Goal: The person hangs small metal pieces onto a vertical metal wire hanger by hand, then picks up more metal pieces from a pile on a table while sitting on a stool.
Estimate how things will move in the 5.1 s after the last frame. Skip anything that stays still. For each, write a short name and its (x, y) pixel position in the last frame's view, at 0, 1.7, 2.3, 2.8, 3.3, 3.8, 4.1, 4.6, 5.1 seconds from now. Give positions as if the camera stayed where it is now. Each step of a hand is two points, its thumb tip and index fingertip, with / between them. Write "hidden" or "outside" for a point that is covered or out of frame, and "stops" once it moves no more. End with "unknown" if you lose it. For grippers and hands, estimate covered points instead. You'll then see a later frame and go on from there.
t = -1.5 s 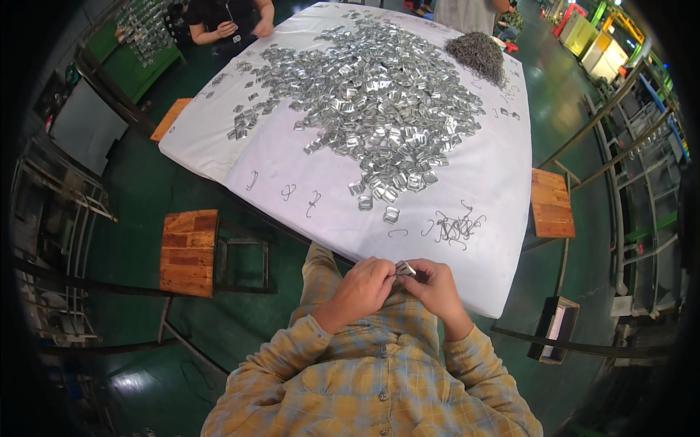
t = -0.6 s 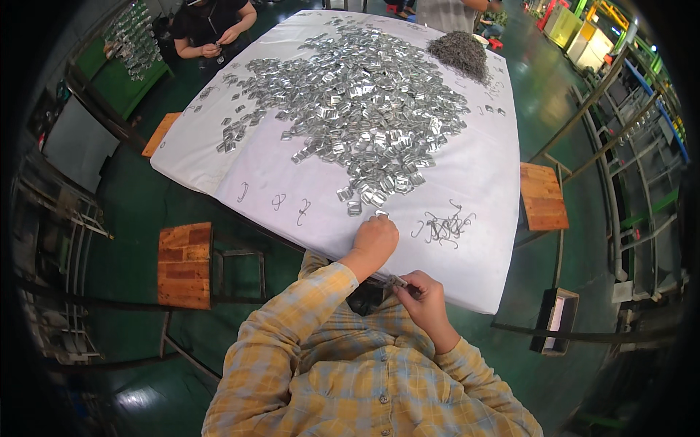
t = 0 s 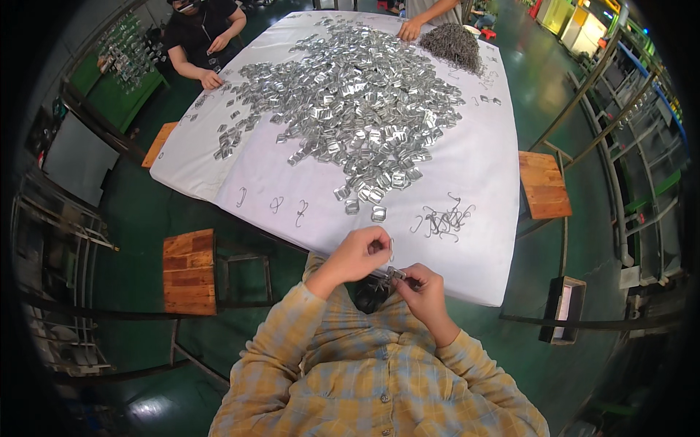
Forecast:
chain of metal buckles and hooks: (394, 275) (393, 267) (403, 293) (390, 294) (384, 300) (384, 299) (386, 296) (386, 297) (390, 291)
small bunch of wire hooks: (444, 220) (444, 220) (443, 222) (399, 232) stops
C-shaped wire hook: (390, 249) (388, 272) hidden hidden hidden hidden hidden hidden hidden
bent wire hook: hidden hidden hidden hidden hidden (279, 201) (297, 210) stops
C-shaped wire hook: hidden hidden hidden hidden hidden hidden hidden (389, 214) (397, 200)
left hand: (385, 253)/(385, 252) (383, 275)/(382, 270) (454, 247)/(463, 224) (413, 218)/(413, 216) (404, 211)/(403, 208) (280, 202)/(278, 200) (293, 208)/(290, 206) (384, 217)/(384, 216) (390, 209)/(392, 210)
right hand: (395, 281)/(396, 277) (396, 273)/(401, 270) (405, 301)/(409, 297) (396, 303)/(399, 297) (393, 308)/(394, 302) (393, 306)/(391, 300) (394, 305)/(394, 300) (391, 303)/(393, 299) (394, 299)/(396, 294)

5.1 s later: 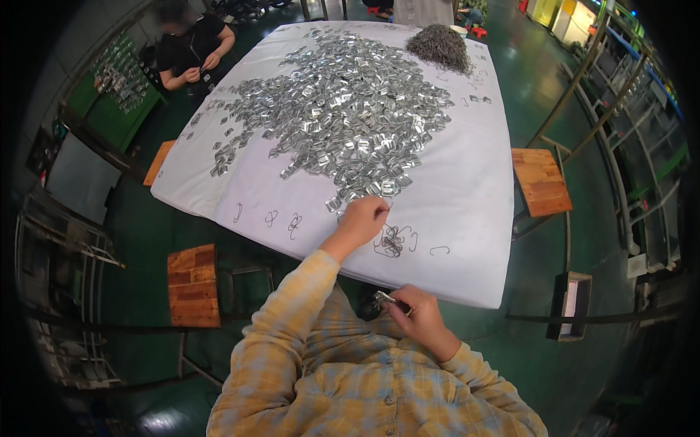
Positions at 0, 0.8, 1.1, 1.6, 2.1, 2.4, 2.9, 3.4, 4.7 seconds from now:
chain of metal buckles and hooks: (384, 298) (380, 289) (369, 288) (370, 295) (374, 284) (382, 284) (385, 295) (374, 297) (377, 294)
C-shaped wire hook: (388, 208) (377, 280) (369, 280) (371, 288) (374, 275) hidden hidden hidden hidden
silver metal buckle: hidden hidden hidden (380, 194) (377, 262) (385, 279) (389, 293) (378, 295) (383, 292)
left hand: (382, 217)/(384, 218) (372, 287)/(375, 284) (364, 286)/(366, 284) (363, 292)/(365, 288) (370, 280)/(368, 276) (372, 284)/(373, 281) (381, 224)/(380, 224) (305, 224)/(305, 223) (372, 225)/(371, 225)
right hand: (388, 306)/(389, 301) (382, 294)/(384, 289) (383, 285)/(385, 276) (373, 209)/(381, 200) (380, 269)/(380, 266) (387, 283)/(387, 280) (392, 298)/(392, 293) (384, 302)/(384, 296) (387, 295)/(389, 292)

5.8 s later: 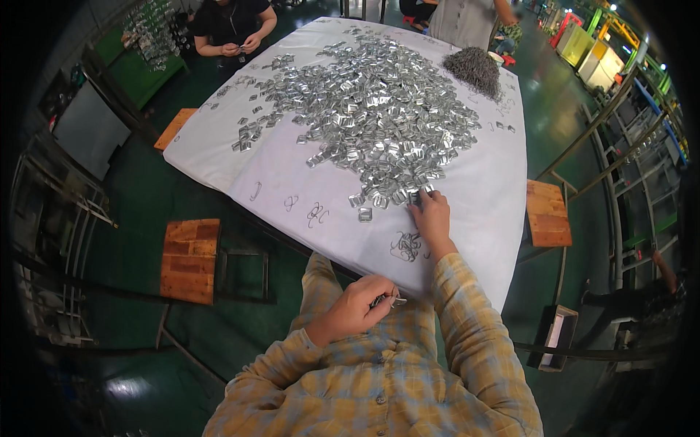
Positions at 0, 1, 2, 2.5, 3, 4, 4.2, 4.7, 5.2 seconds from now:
chain of metal buckles and hooks: (392, 300) (399, 291) (394, 292) (376, 289) (237, 256) outside hidden hidden hidden
silver metal buckle: (416, 197) (405, 288) (401, 289) (379, 287) (139, 259) hidden hidden hidden hidden
left hand: (390, 300)/(391, 295) (391, 285)/(391, 280) (392, 279)/(391, 276) (365, 284)/(366, 279) (114, 259)/(106, 239) unknown
right hand: (415, 205)/(423, 193) (414, 287)/(413, 285) (411, 289)/(410, 288) (400, 280)/(397, 274) (375, 272)/(373, 233) (368, 261)/(371, 226) (367, 260)/(373, 224) (378, 256)/(377, 223) (388, 251)/(385, 218)

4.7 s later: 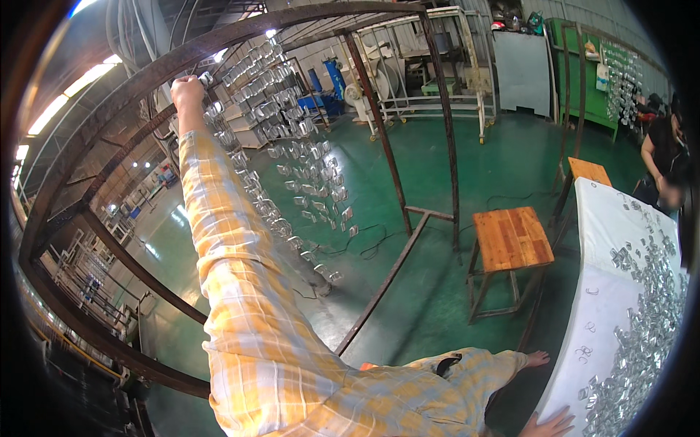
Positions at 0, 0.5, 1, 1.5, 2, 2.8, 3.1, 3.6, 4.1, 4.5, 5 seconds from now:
chain of metal buckles and hooks: (257, 197) (256, 177) (255, 184) (255, 184) (255, 184) (255, 184) (255, 184) hidden hidden hidden hidden
wire hanger hook: hidden hidden hidden (309, 253) (311, 254) (358, 252) (444, 285) (519, 350) (523, 416) (512, 418) hidden
silver metal buckle: (584, 391) (584, 391) (584, 391) (584, 391) (584, 391) (584, 391) (584, 391) (584, 395) (539, 421) (530, 421) (520, 420)
left hand: (191, 76)/(188, 79) (190, 95)/(185, 98) (296, 266)/(292, 264) (319, 258)/(316, 253) (314, 259)/(310, 256) (370, 258)/(367, 257) (440, 277)/(438, 276) (517, 346)/(519, 342) (521, 411)/(525, 407) (510, 416)/(516, 413) (506, 411)/(512, 410)
right hand: (538, 414)/(570, 405) (541, 421)/(572, 410) (543, 418)/(572, 411) (541, 418)/(571, 410) (541, 419)/(571, 411) (534, 423)/(568, 415) (541, 412)/(569, 413) (575, 394)/(583, 396) (542, 416)/(538, 416) (529, 418)/(531, 416) (510, 424)/(525, 418)

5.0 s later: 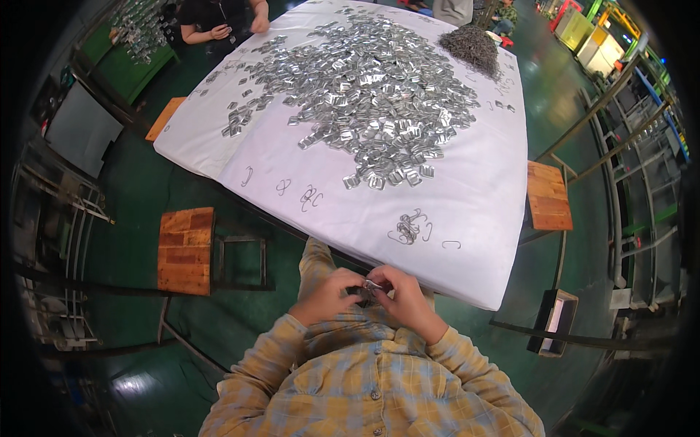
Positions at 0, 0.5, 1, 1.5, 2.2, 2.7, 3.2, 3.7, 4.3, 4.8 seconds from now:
C-shaped wire hook: hidden hidden (380, 238) (377, 274) (373, 280) (374, 281) (375, 283) (378, 276) hidden hidden
silver metal buckle: hidden hidden hidden hidden hidden (411, 195) (404, 196) (386, 268) (387, 277) (386, 283)
left hand: (361, 292)/(361, 286) (394, 246)/(394, 244) (377, 246)/(378, 243) (372, 281)/(372, 277) (365, 285)/(364, 281) (369, 290)/(367, 284) (368, 291)/(368, 287) (372, 282)/(371, 277) (380, 254)/(382, 248) (389, 241)/(388, 239)
right hand: (376, 291)/(372, 278) (385, 292)/(385, 277) (386, 289)/(391, 274) (379, 287)/(385, 271) (383, 179)/(396, 156) (406, 210)/(411, 192) (400, 201)/(403, 194) (386, 269)/(384, 270) (386, 282)/(386, 279) (385, 288)/(385, 281)

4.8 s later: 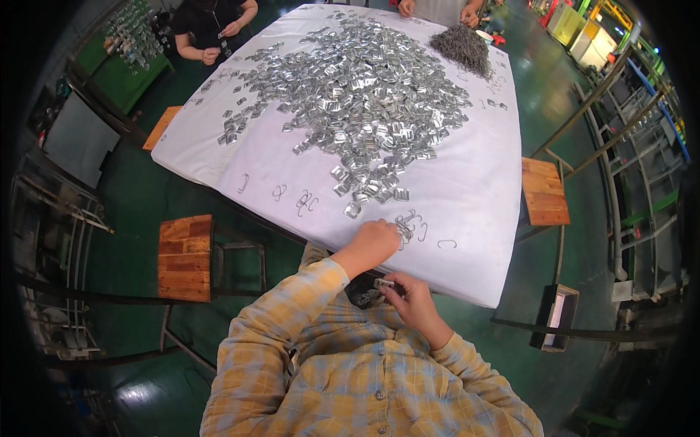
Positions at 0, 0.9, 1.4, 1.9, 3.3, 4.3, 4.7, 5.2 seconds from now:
C-shaped wire hook: hidden (378, 262) (377, 272) (374, 278) hidden hidden hidden hidden
silver metal buckle: hidden hidden (406, 197) (391, 223) (381, 290) stops
left hand: (387, 242)/(385, 241) (373, 273)/(371, 268) (371, 279)/(371, 275) (371, 283)/(369, 278) (382, 232)/(379, 230) (383, 240)/(378, 236) (322, 215)/(321, 214) (388, 232)/(387, 233)
right hand: (383, 289)/(383, 282) (382, 281)/(385, 274) (407, 213)/(411, 200) (395, 216)/(393, 220) (380, 295)/(383, 288) stops

